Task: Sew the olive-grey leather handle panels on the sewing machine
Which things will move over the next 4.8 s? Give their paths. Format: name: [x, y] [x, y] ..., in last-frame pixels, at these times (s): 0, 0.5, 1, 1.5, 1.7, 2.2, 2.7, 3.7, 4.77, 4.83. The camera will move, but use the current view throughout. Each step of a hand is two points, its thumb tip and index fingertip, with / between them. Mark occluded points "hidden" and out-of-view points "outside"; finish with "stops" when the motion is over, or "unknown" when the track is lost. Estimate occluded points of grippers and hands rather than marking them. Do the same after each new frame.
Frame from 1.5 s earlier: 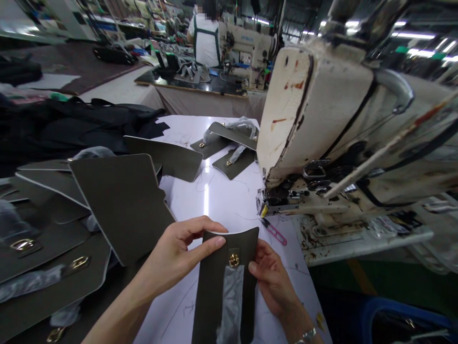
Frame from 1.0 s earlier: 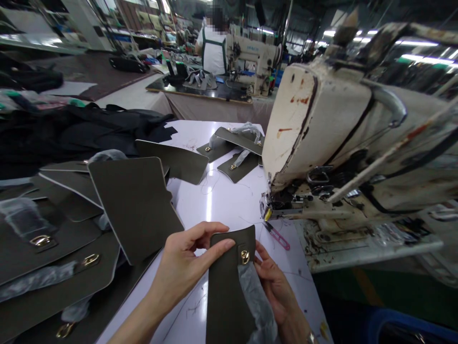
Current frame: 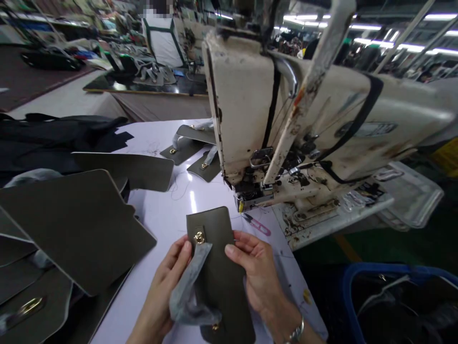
olive-grey leather panel with plastic-wrapped handle: [218, 277] [225, 286] [224, 286] [228, 264] [230, 272] [234, 281] [235, 276] [232, 258] [225, 263] [223, 265]
left hand: [190, 242]/[192, 233] [221, 231]/[219, 222] [220, 230]/[216, 230] [208, 219]/[204, 220] [213, 222]/[208, 222] [224, 226]/[219, 230] [227, 222]/[220, 227] [224, 203]/[216, 208] unknown
right hand: [224, 249]/[228, 235] [225, 251]/[224, 239] [226, 248]/[222, 250] [239, 241]/[236, 248] [232, 243]/[228, 231] [234, 243]/[227, 249] [237, 246]/[232, 249] [234, 221]/[232, 238] [223, 229]/[232, 244] [219, 233]/[228, 247]

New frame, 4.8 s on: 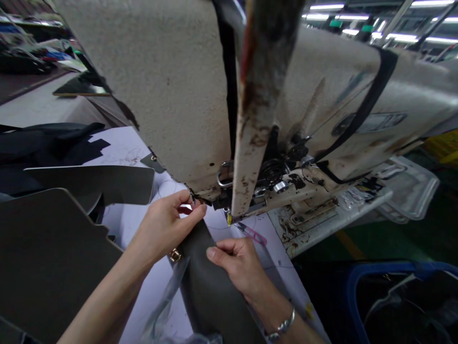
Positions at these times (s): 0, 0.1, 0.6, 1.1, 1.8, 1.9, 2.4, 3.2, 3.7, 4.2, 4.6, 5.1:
olive-grey leather panel with plastic-wrapped handle: [213, 291] [211, 295] [212, 300] [226, 283] [225, 280] [226, 278] [226, 275] [227, 273] [229, 272] [228, 270] stops
right hand: [209, 250]/[222, 266] [205, 254]/[217, 269] [204, 259]/[218, 274] [221, 238]/[233, 255] [227, 227]/[241, 245] [227, 225]/[242, 243] [226, 223]/[239, 241] [227, 223]/[231, 244] [226, 222]/[227, 241] [226, 221]/[225, 239] [226, 221]/[223, 236] [225, 217]/[226, 235]

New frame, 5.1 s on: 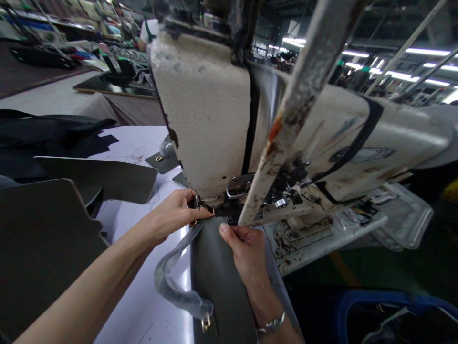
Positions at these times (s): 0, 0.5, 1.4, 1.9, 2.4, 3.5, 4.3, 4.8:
olive-grey leather panel with plastic-wrapped handle: [218, 279] [219, 277] [220, 264] [220, 263] [219, 251] [213, 241] [198, 231] [198, 229]
left hand: [213, 214]/[217, 206] [175, 243]/[169, 226] [223, 254]/[217, 248] [217, 237]/[217, 232] [217, 230]/[218, 226] [221, 219]/[214, 217] unknown
right hand: [222, 226]/[220, 245] [217, 232]/[217, 232] [228, 236]/[225, 241] [227, 232]/[228, 243] [226, 222]/[228, 234] [226, 218]/[225, 234] [223, 220]/[218, 237] [222, 219]/[215, 235]

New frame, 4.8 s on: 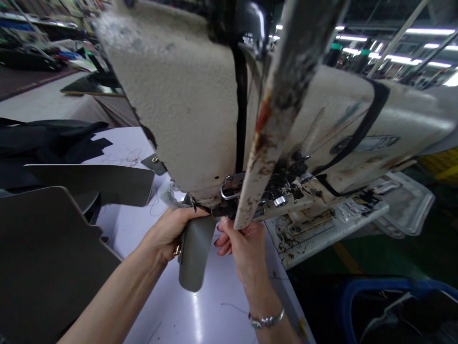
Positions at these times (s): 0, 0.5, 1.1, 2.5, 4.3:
right hand: [222, 218]/[216, 234] [218, 220]/[214, 242] [220, 230]/[220, 237] [220, 226]/[217, 240] [231, 220]/[235, 227]

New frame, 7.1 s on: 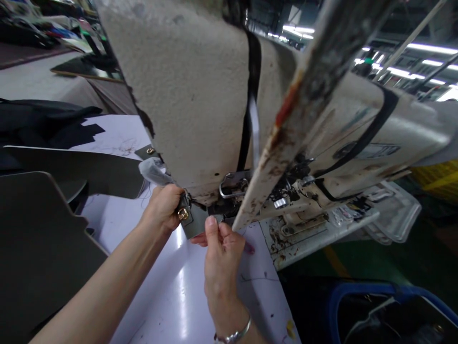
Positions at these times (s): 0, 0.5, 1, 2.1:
olive-grey leather panel with plastic-wrapped handle: [182, 194] [180, 191] [164, 191] [166, 256]
right hand: [211, 216]/[199, 242] [210, 215]/[197, 238] [211, 216]/[203, 240] [219, 226]/[213, 237]

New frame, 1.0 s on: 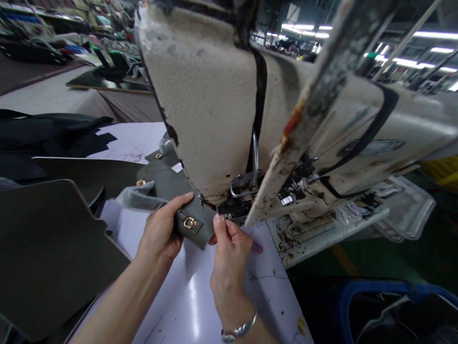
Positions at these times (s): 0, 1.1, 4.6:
olive-grey leather panel with plastic-wrapped handle: [175, 193] [180, 254] [179, 279]
left hand: [193, 194]/[189, 192] [187, 287]/[175, 246] [217, 216]/[216, 231]
right hand: [219, 215]/[213, 238] [228, 225]/[222, 236] [222, 215]/[210, 237]

